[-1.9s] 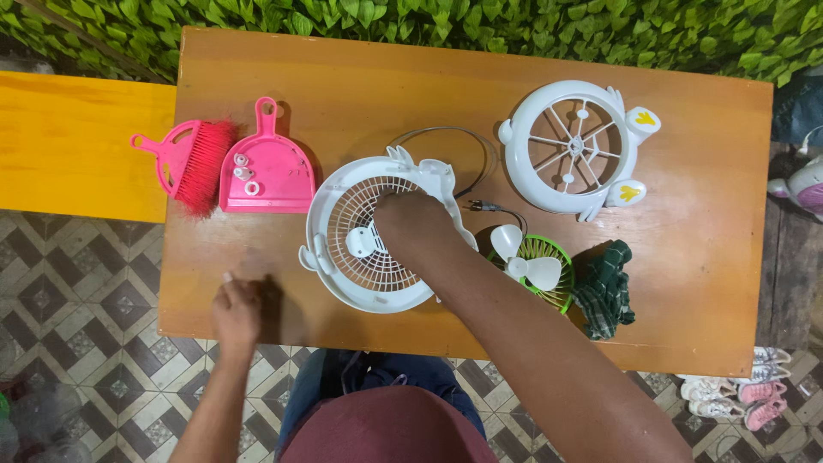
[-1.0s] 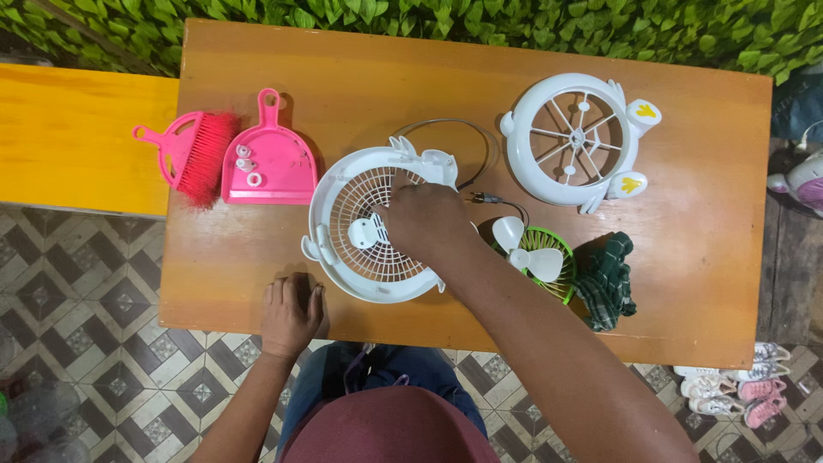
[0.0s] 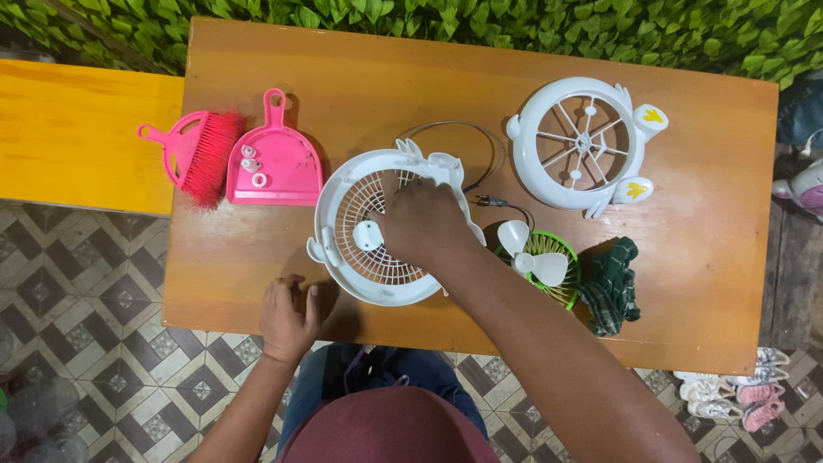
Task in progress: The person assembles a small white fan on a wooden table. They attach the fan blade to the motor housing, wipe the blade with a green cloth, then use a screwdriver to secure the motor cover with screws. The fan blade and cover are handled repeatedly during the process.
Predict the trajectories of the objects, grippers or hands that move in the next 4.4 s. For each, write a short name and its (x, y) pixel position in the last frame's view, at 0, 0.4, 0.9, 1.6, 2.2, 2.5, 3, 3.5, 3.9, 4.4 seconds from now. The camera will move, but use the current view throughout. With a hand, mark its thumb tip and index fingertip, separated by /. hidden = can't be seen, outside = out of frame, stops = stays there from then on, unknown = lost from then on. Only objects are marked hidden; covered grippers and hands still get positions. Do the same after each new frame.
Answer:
white fan housing with motor: (391, 226) (391, 226) (391, 226) (391, 226) (391, 226) (394, 229) (420, 201) (433, 187) stops
white slotted motor cover: (377, 233) (383, 233) (384, 238) (387, 228) (389, 242) (391, 249) (385, 243) (365, 259) (356, 268) (346, 279)
yellow and black screwdriver: hidden hidden hidden hidden hidden (482, 244) (509, 227) (526, 222) (466, 301) (456, 288)
left hand: (314, 285)/(301, 275) (395, 259)/(373, 208) (390, 251)/(381, 219) (394, 251)/(374, 200) (378, 271)/(359, 221) (379, 276)/(361, 227) (375, 272)/(354, 221) (360, 283)/(338, 236) (348, 295)/(328, 245) (338, 304)/(317, 255)
right hand: (392, 219)/(399, 195) (395, 238)/(394, 191) (388, 247)/(390, 195) (396, 229)/(414, 194) (493, 253)/(485, 253) (467, 240)/(467, 238) (496, 215)/(498, 219) (513, 211)/(519, 208) (471, 307)/(474, 303) (455, 294)/(464, 287)

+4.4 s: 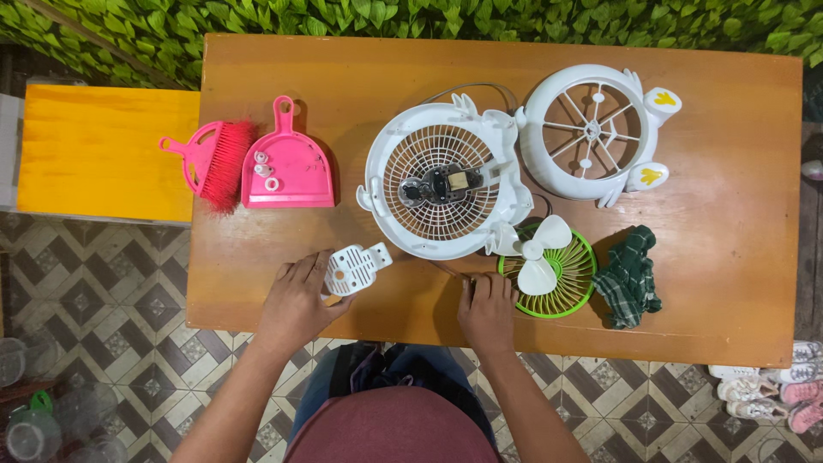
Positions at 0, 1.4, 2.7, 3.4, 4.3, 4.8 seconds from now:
left hand: (349, 297)/(326, 249) (357, 289)/(348, 242) (338, 243)/(343, 239) (318, 275)/(328, 244) (343, 287)/(338, 248) (340, 285)/(337, 249)
right hand: (466, 285)/(474, 277) (394, 257)/(399, 243) (382, 236)/(392, 235) (406, 265)/(405, 253) (353, 290)/(357, 254) (355, 291)/(361, 254)

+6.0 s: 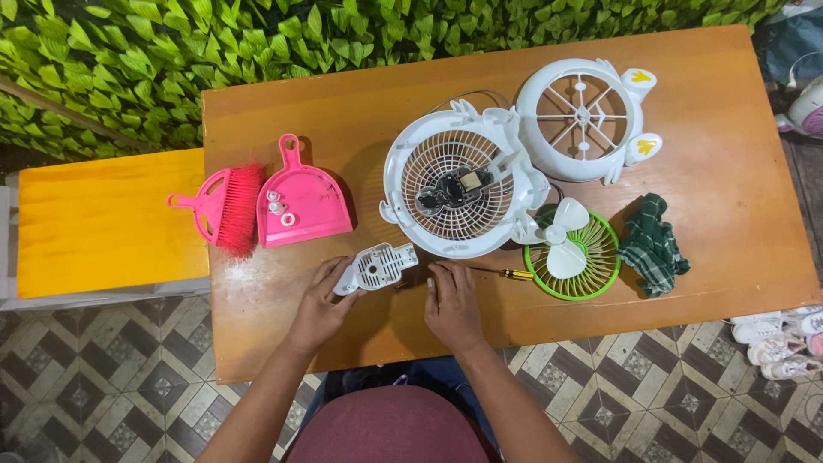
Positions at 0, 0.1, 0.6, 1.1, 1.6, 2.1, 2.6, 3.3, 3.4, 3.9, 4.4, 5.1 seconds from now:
white slotted motor cover: (377, 266) (373, 266) (333, 265) (336, 275) (358, 286) (387, 293) (394, 293) (395, 294) (384, 303) (364, 330) stops
left hand: (363, 293)/(353, 256) (359, 292)/(350, 254) (323, 294)/(308, 260) (326, 303)/(313, 268) (346, 313)/(335, 276) (369, 315)/(363, 282) (356, 298)/(362, 285) (351, 301)/(359, 290) (340, 306)/(349, 297) (323, 334)/(328, 325) (307, 315)/(310, 306) (331, 299)/(333, 276)
right hand: (432, 281)/(433, 265) (431, 282)/(432, 264) (418, 277)/(417, 262) (428, 273)/(427, 259) (443, 284)/(440, 270) (423, 288)/(417, 279) (430, 284)/(424, 276) (433, 288)/(426, 279) (423, 301)/(418, 289) (400, 325)/(400, 310) (418, 287)/(418, 276) (410, 288)/(408, 280)

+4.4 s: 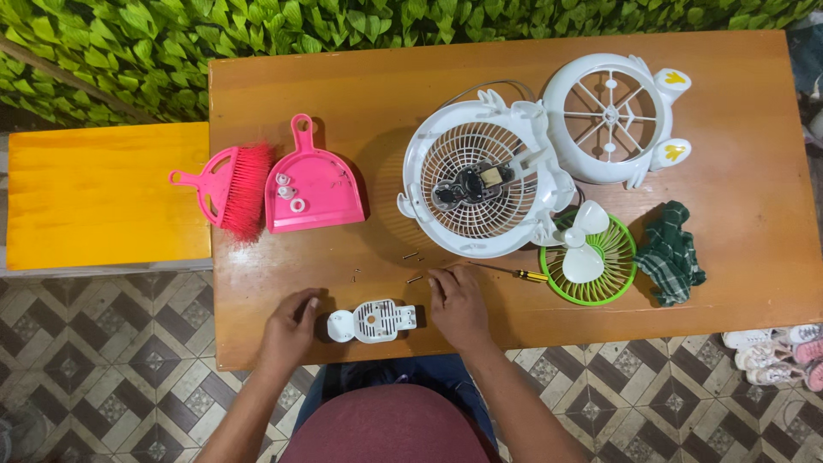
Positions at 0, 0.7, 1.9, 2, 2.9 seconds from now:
small metal screw: (411, 255) (411, 255) (396, 247) (385, 245) (341, 191)
left hand: (315, 302)/(318, 292) (342, 288)/(346, 264) (339, 280)/(348, 262) (338, 279)/(345, 261) (342, 276)/(340, 258)
right hand: (433, 282)/(433, 270) (423, 282)/(421, 274) (401, 256)/(407, 250) (391, 251)/(396, 248) (358, 211)/(350, 189)

